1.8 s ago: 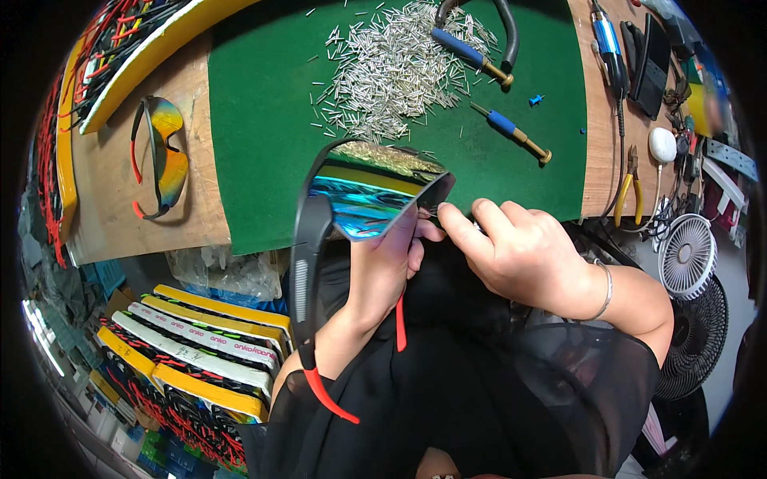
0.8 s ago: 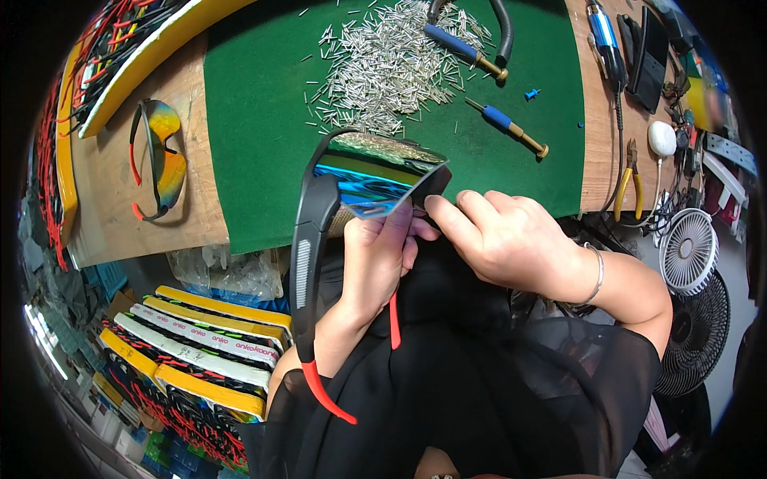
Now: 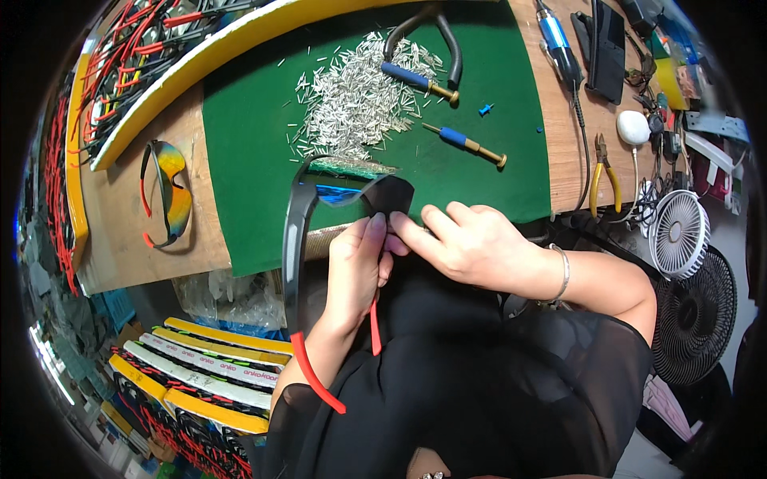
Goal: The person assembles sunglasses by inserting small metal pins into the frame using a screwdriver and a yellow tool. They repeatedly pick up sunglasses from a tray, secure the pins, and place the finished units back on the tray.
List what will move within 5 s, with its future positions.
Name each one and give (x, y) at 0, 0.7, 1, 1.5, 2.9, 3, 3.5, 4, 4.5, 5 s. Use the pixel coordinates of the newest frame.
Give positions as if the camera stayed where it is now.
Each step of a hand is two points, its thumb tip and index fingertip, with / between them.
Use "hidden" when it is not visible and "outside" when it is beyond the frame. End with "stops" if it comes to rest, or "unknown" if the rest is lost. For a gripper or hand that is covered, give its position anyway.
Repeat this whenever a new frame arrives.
black mirrored sunglasses with red tips: (350, 192) (403, 214) (367, 226) (339, 245) (196, 166) stops
black mirrored sunglasses with red tips: (171, 192) (171, 192) (171, 192) (171, 192) (175, 195) (169, 182) (418, 287) (398, 250) (413, 298) (412, 293)
left hand: (372, 212)/(393, 235) (409, 239)/(415, 219) (400, 239)/(403, 214) (330, 208)/(333, 182) (178, 226)/(173, 221) (176, 239)/(173, 233) (362, 294)/(349, 274) (376, 217)/(357, 165) (430, 238)/(440, 224) (435, 237)/(441, 221)
right hand: (431, 240)/(413, 218) (439, 212)/(430, 162) (409, 210)/(400, 191) (374, 263)/(400, 271) (401, 201)/(396, 194) (413, 198)/(408, 195) (452, 236)/(437, 249) (449, 364)/(441, 352) (434, 198)/(427, 174) (420, 187)/(418, 174)

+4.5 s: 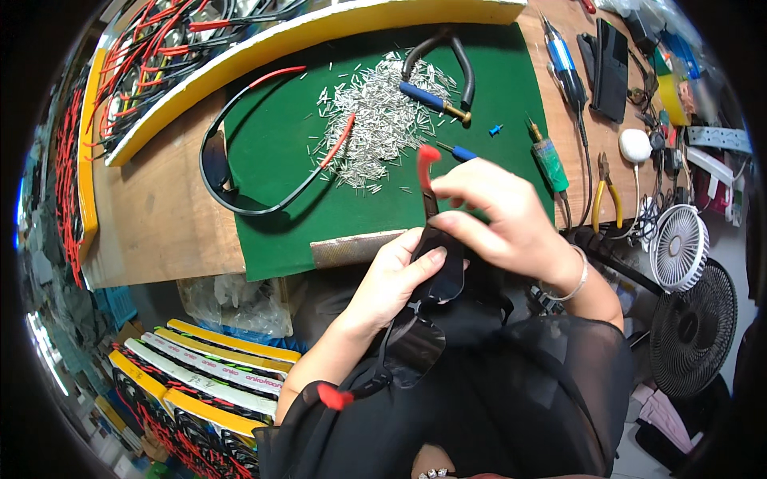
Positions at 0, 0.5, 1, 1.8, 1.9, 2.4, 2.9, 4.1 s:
black mirrored sunglasses with red tips: (425, 305) (424, 300) (410, 253) (372, 248) (372, 253) (364, 247) (374, 246) (376, 262)
blue and brass screwdriver: (467, 157) (467, 157) (467, 157) (498, 210) (489, 252) (468, 251) (459, 249) (454, 250)
left hand: (443, 249)/(452, 237) (447, 248)/(453, 234) (428, 278)/(439, 274) (424, 255)/(441, 266) (422, 255)/(440, 266) (421, 252)/(440, 265) (423, 250)/(441, 263) (423, 251)/(437, 271)
right hand: (450, 210)/(445, 188) (436, 200)/(435, 187) (436, 209)/(422, 182) (501, 219)/(503, 207) (492, 252)/(490, 239) (470, 254)/(468, 243) (471, 252)/(466, 243) (458, 251)/(467, 250)

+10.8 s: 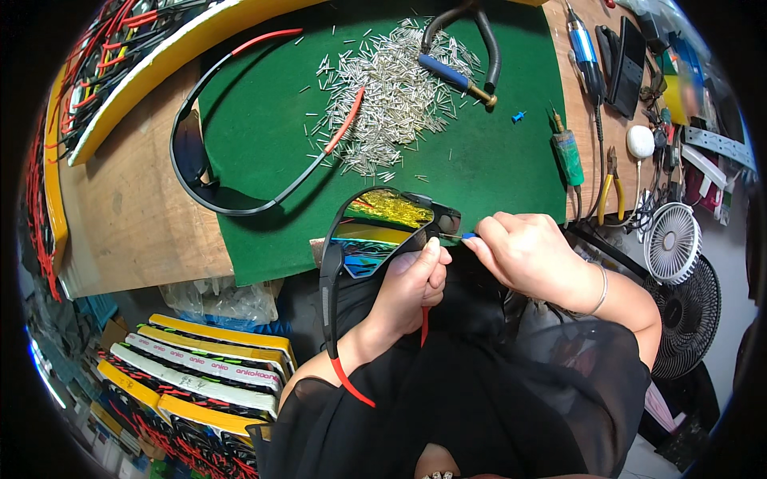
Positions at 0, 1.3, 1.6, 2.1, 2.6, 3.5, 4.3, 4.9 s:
black mirrored sunglasses with red tips: hidden (376, 229) (377, 230) (374, 228) (377, 229) (357, 207) (372, 251) (370, 257)
blue and brass screwdriver: (471, 238) (477, 241) (480, 242) (480, 242) (481, 243) (507, 204) (472, 112) (472, 112)
yellow-handled pliers: (611, 184) (611, 184) (611, 184) (611, 184) (611, 184) (611, 184) (614, 178) (468, 288)
right hand: (475, 251)/(492, 236) (477, 257)/(489, 233) (474, 256)/(491, 236) (477, 252)/(491, 233) (472, 253)/(496, 242) (510, 216)/(514, 198) (599, 187)/(614, 194) (458, 310)/(447, 276)

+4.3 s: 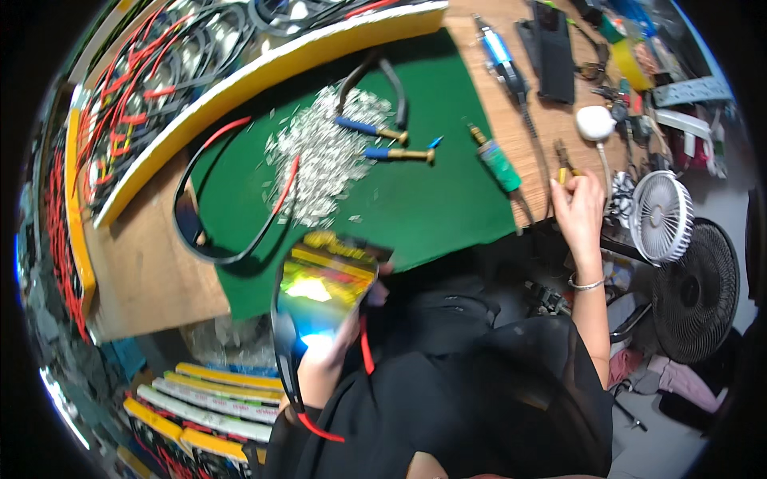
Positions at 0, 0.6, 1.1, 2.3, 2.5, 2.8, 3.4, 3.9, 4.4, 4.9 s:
black mirrored sunglasses with red tips: (326, 285) (334, 292) (359, 286) (337, 280) (324, 281) (340, 285) (346, 290) (322, 289) (354, 303) (360, 299)
yellow-handled pliers: (566, 170) (411, 308) (410, 307) (406, 304) (401, 306) (408, 308) (410, 313) (406, 307) (417, 310) (419, 309)
left hand: (355, 252)/(375, 259) (328, 266)/(346, 269) (342, 282)/(350, 272) (335, 265)/(358, 276) (338, 266)/(361, 278) (334, 268)/(356, 277) (341, 275)/(353, 290) (338, 268)/(362, 281) (337, 277)/(355, 283) (347, 286)/(354, 285)
right hand: (558, 184)/(576, 186) (413, 330)/(399, 301) (398, 317)/(387, 293) (400, 323)/(394, 302) (401, 320)/(396, 297) (406, 320)/(400, 295) (409, 316)/(404, 293) (413, 314)/(407, 286) (405, 325)/(397, 305) (409, 322)/(400, 299)

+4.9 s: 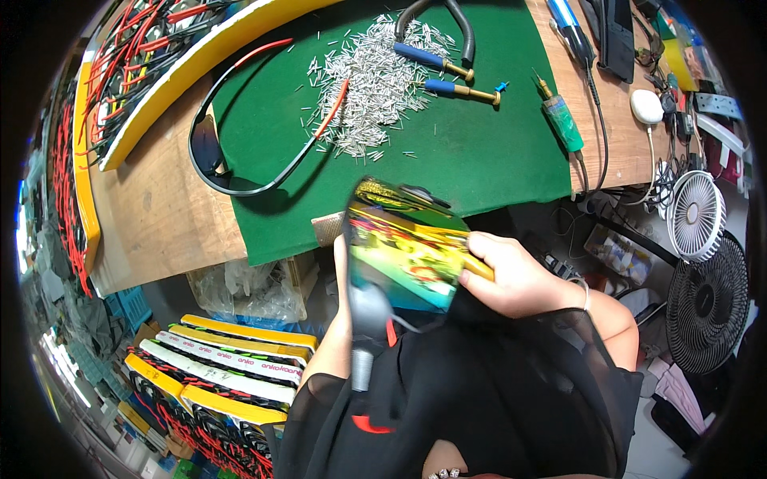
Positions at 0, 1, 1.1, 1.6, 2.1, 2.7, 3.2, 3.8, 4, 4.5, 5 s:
black mirrored sunglasses with red tips: (403, 248) (364, 233) (339, 214) (411, 251) (358, 218) (382, 251) (364, 243) (398, 251) (406, 252) (421, 258) (340, 219)
yellow-handled pliers: (475, 265) (464, 256) (460, 255) (484, 261) (462, 251) (469, 262) (465, 262) (475, 264) (480, 260) (488, 262) (461, 261)
left hand: (390, 231)/(396, 231) (387, 206)/(406, 226) (393, 205)/(411, 225) (391, 208)/(406, 229) (393, 203)/(410, 225) (380, 215)/(401, 228) (385, 209)/(406, 228) (387, 227)/(400, 236) (390, 221)/(403, 227) (398, 236)/(404, 228) (375, 212)/(400, 217)
right hand: (458, 278)/(449, 252) (462, 269)/(455, 241) (470, 264)/(463, 231) (462, 275)/(454, 249) (467, 260)/(462, 225) (454, 282)/(448, 256) (463, 272)/(459, 240) (462, 283)/(454, 252) (457, 279)/(442, 257) (458, 276)/(444, 260) (469, 273)/(464, 246)

